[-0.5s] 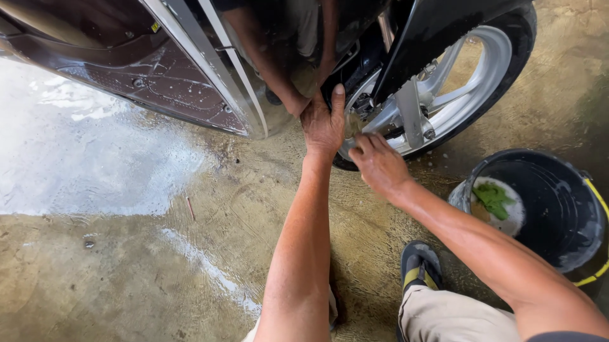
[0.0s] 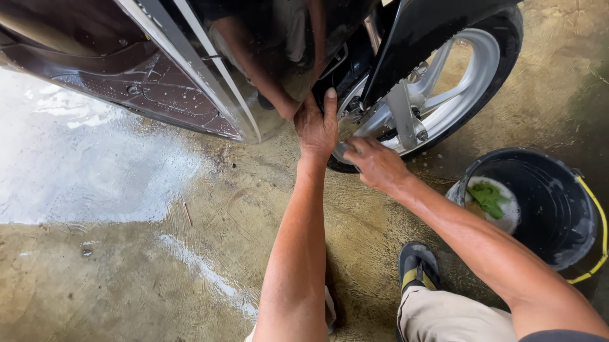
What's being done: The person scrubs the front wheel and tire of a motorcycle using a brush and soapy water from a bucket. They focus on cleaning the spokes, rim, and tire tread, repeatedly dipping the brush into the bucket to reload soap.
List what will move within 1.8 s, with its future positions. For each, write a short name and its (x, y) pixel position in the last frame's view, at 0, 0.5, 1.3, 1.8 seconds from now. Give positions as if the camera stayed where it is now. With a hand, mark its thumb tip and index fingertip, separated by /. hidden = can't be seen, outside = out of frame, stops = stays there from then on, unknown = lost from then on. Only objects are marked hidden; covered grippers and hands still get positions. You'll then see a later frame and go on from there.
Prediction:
small scrub brush: (345, 145) (372, 119) (368, 145) (390, 151)
right hand: (364, 158)/(348, 152) (376, 146)/(366, 134) (367, 145)/(357, 141) (416, 148)/(420, 149)

